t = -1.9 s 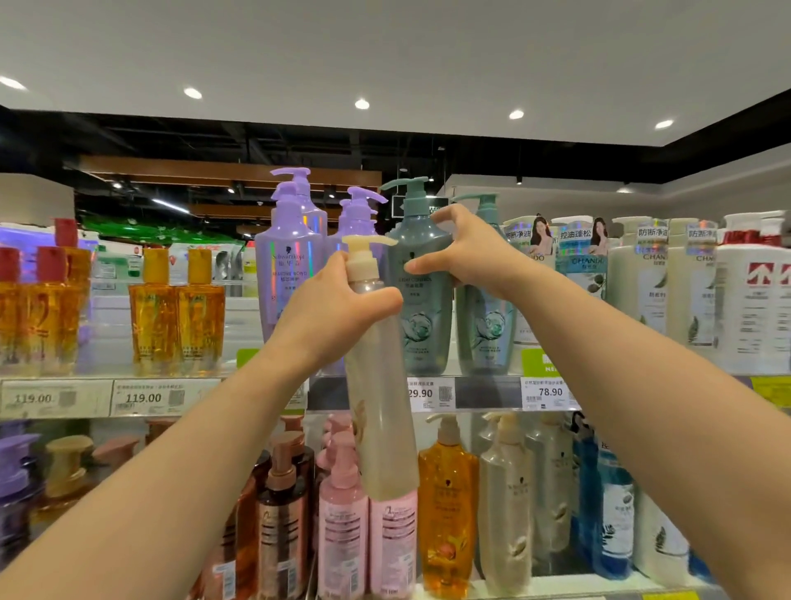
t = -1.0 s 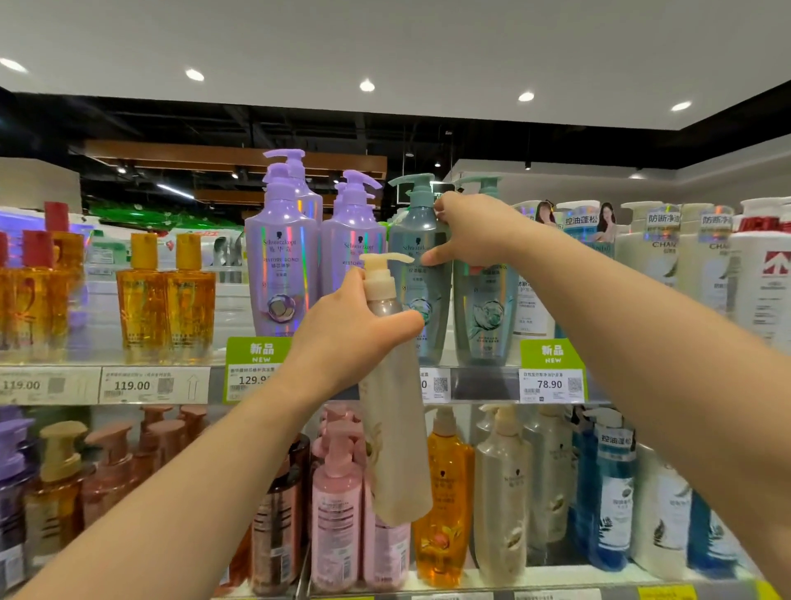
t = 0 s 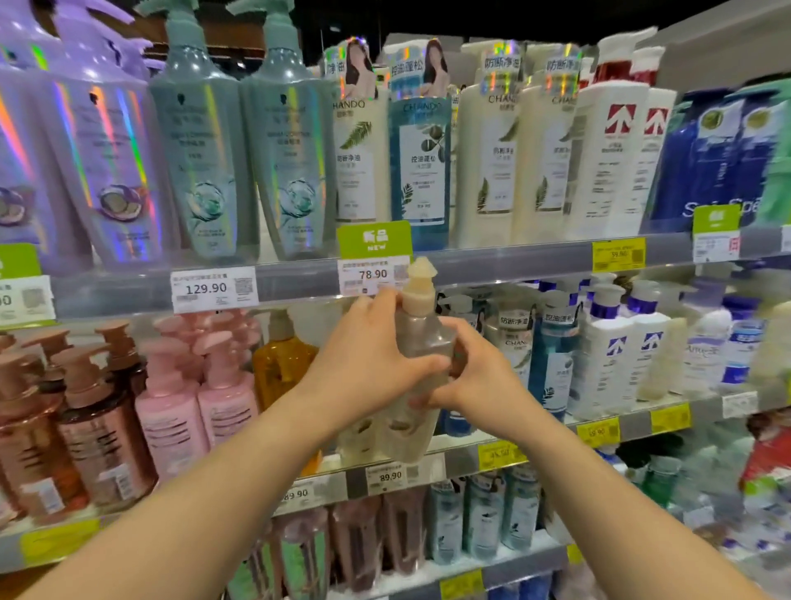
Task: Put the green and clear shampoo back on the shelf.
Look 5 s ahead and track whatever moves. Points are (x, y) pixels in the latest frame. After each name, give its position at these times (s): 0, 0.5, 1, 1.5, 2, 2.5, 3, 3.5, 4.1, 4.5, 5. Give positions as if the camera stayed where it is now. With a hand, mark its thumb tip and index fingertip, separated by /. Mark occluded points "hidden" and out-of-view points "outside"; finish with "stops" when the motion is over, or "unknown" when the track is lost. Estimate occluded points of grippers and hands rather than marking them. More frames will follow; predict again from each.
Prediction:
clear shampoo bottle with cream pump: (412, 377) (480, 352) (469, 361) (474, 358) (484, 363) (479, 313) stops
cream Chando bottle with leaf label: (510, 346) (510, 346) (510, 346) (510, 346) (518, 365) (521, 369) (539, 371) (605, 255) (569, 140) (551, 118) (480, 119)
translucent blue Chando bottle: (420, 155) (420, 155) (420, 155) (420, 155) (420, 155) (420, 155) (420, 155) (420, 155) (426, 172) (447, 156) (413, 92)
left hand: (456, 356)/(417, 305) (478, 367)/(436, 326) (456, 353)/(412, 338) (447, 341)/(411, 347) (451, 346)/(411, 350) (459, 336)/(432, 320) (529, 277)/(512, 276) (472, 93)/(412, 11) (457, 120)/(410, 43) (486, 111)/(443, 14) (461, 10)/outside
right hand: (406, 407)/(421, 327) (446, 391)/(442, 337) (436, 384)/(435, 331) (512, 325)/(517, 309) (491, 338)/(504, 296) (497, 361)/(518, 317) (522, 375)/(532, 324) (593, 233)/(592, 180) (553, 62)/(559, 36) (537, 32)/(546, 16) (464, 53)/(480, 41)

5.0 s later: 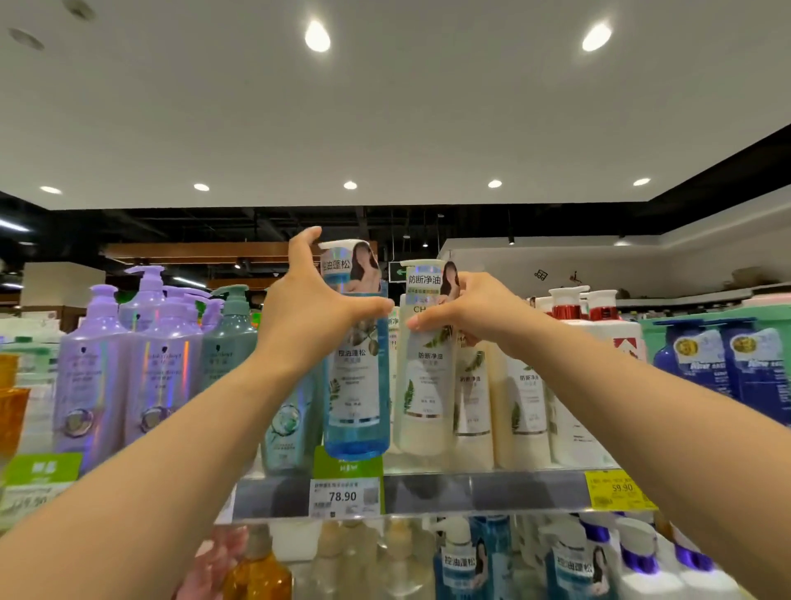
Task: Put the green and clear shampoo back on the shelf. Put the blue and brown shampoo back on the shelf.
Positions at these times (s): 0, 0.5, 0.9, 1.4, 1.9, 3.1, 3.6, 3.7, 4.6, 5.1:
cream Chando bottle with leaf label: (428, 365) (404, 389) (406, 396) (405, 382) (405, 382) (405, 382) (405, 382) hidden hidden hidden
translucent blue Chando bottle: (356, 359) (357, 408) (357, 426) (413, 486) outside outside outside outside outside hidden
left hand: (394, 304)/(320, 226) (386, 351)/(322, 277) (387, 362)/(328, 286) (457, 436)/(395, 343) outside/(519, 513) outside/(495, 548) outside/(628, 545) outside/(706, 586) outside outside
right hand: (407, 323)/(427, 308) (383, 356)/(400, 346) (394, 353)/(411, 347) (447, 373)/(448, 318) outside/(636, 599) outside outside outside outside outside

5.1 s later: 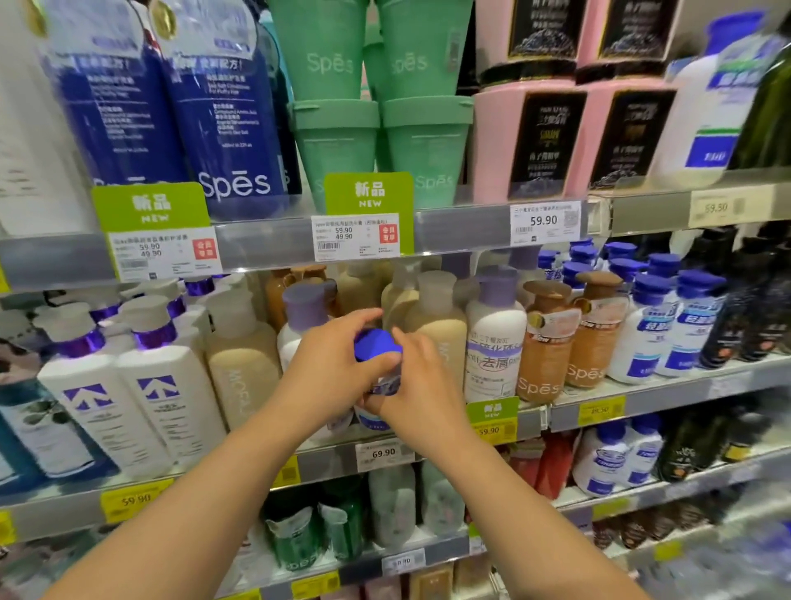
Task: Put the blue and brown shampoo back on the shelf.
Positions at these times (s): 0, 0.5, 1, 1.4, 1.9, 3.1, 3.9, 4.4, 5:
white EHD bottle with blue pump: (377, 377) (395, 383) (558, 413) (695, 368) (712, 351) (608, 327) (591, 340) (605, 323) (605, 323)
brown Spes pump bottle: (596, 332) (596, 332) (596, 332) (596, 332) (602, 329) (622, 353) (530, 374) (472, 389) (485, 389)
left hand: (395, 355)/(380, 307) (414, 373)/(405, 317) (588, 376)/(575, 330) (648, 312)/(600, 283) (630, 319)/(573, 295) (669, 356)/(582, 265) (578, 372)/(481, 278) (525, 387)/(427, 290) (536, 388)/(439, 293)
right hand: (357, 396)/(388, 330) (366, 420)/(395, 341) (536, 443)/(540, 368) (680, 384)/(676, 338) (716, 362)/(684, 320) (593, 335)/(605, 298) (584, 352)/(602, 310) (542, 334)/(563, 289) (530, 352)/(550, 323)

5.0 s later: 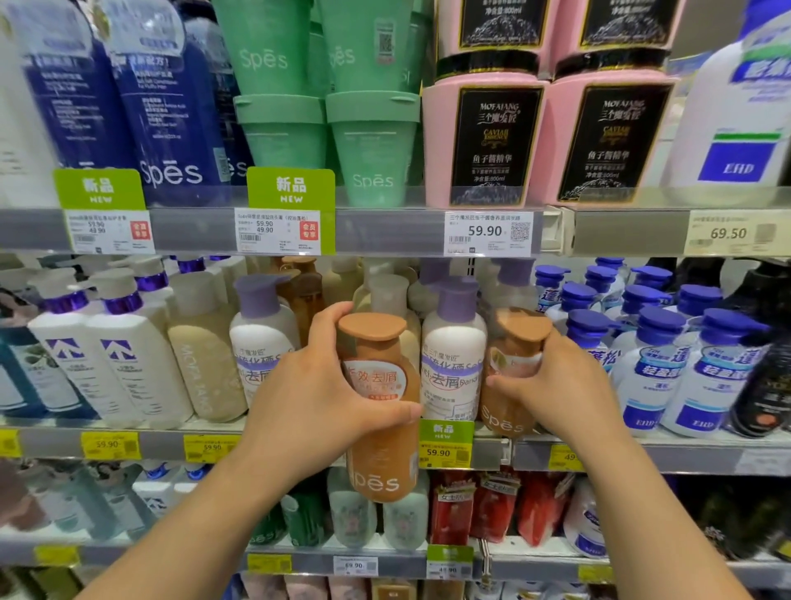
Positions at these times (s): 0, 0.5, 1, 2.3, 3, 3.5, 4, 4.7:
brown Spes pump bottle: (379, 406) (344, 423) (198, 437) (138, 387) (112, 387) (210, 376) (256, 375) (268, 375)
brown Spes pump bottle: (514, 374) (506, 367) (329, 358) (306, 349) stops
white bottle with lilac pump: (263, 336) (263, 336) (263, 336) (259, 347) (242, 357) (417, 393) (514, 370) (513, 357)
left hand: (427, 415)/(355, 297) (389, 433)/(324, 314) (235, 447)/(183, 330) (160, 398)/(136, 289) (122, 402)/(119, 282) (229, 390)/(213, 278) (288, 383)/(240, 283) (303, 378)/(237, 290)
right hand: (484, 376)/(521, 348) (469, 368)/(507, 332) (293, 367)/(342, 309) (218, 347)/(273, 314) (192, 378)/(243, 338) (388, 398)/(444, 332) (490, 368)/(537, 315) (492, 361)/(529, 321)

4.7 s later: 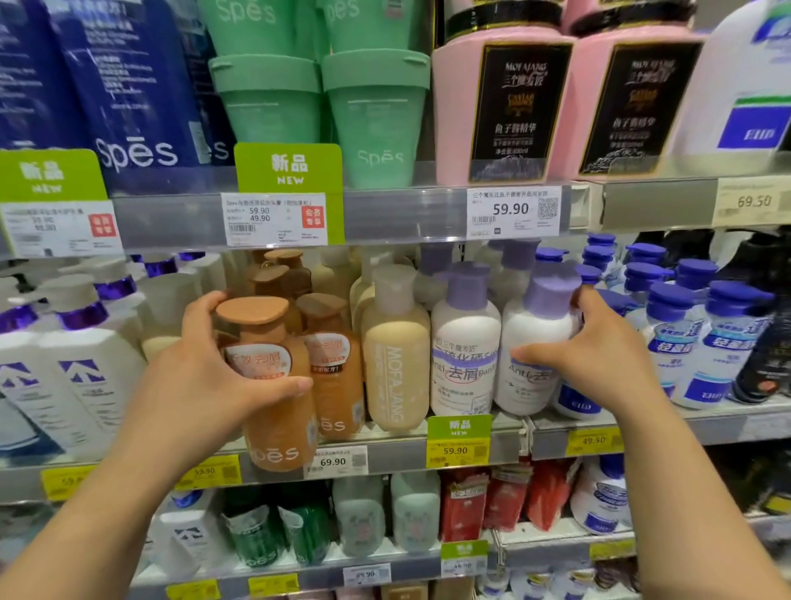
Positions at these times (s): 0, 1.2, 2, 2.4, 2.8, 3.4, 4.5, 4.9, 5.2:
brown Spes pump bottle: (271, 386) (166, 413) (54, 421) (189, 373) (267, 369) (255, 374) stops
brown Spes pump bottle: (331, 367) (331, 367) (331, 367) (331, 367) (331, 367) (331, 367) (273, 350) (155, 372) (169, 374)
beige bottle with white pump: (171, 324) (171, 324) (175, 369) (243, 415) (330, 390) (344, 358) (377, 350) (316, 354) (312, 357)
left hand: (314, 386)/(226, 292) (189, 425)/(121, 300) (41, 444)/outside (200, 383)/(135, 282) (283, 365)/(227, 343) (282, 381)/(195, 305) (322, 385)/(216, 260) (202, 397)/(87, 285) (209, 386)/(113, 299)
right hand: (514, 350)/(547, 305) (227, 384)/(247, 339) (142, 406)/(212, 324) (223, 436)/(287, 339) (307, 416)/(370, 317) (326, 387)/(381, 286) (356, 385)/(391, 277) (283, 388)/(330, 296) (279, 386)/(325, 315)

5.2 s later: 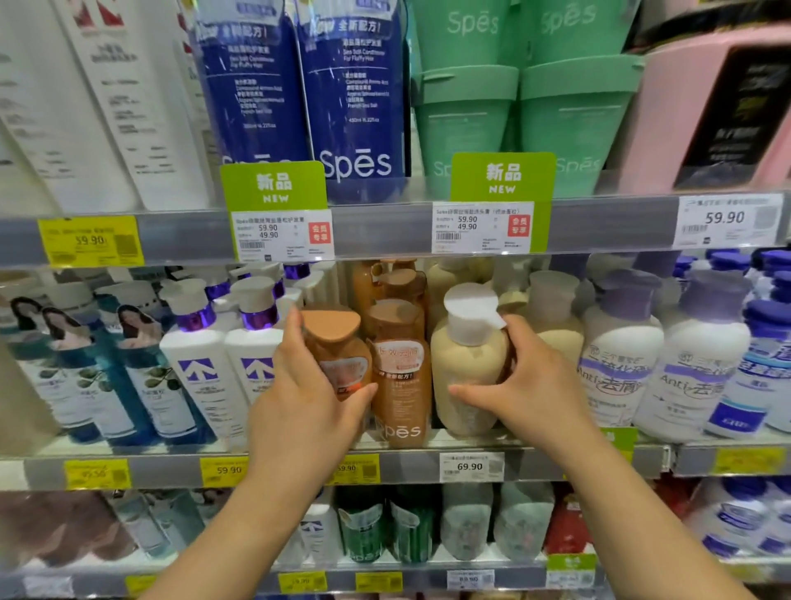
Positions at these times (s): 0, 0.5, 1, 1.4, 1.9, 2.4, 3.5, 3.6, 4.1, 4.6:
left hand: (381, 388)/(308, 303) (378, 380)/(328, 317) (360, 346)/(335, 318) (356, 337)/(338, 316) (374, 361)/(357, 300) (481, 497)/(473, 439) (482, 527)/(441, 493) (451, 551)/(412, 514) outside outside
right hand: (447, 391)/(480, 321) (447, 378)/(480, 330) (424, 359)/(482, 343) (432, 359)/(494, 338) (462, 377)/(514, 331) (531, 470)/(559, 428) (519, 499)/(503, 454) (487, 509)/(476, 457) outside/(34, 565) outside

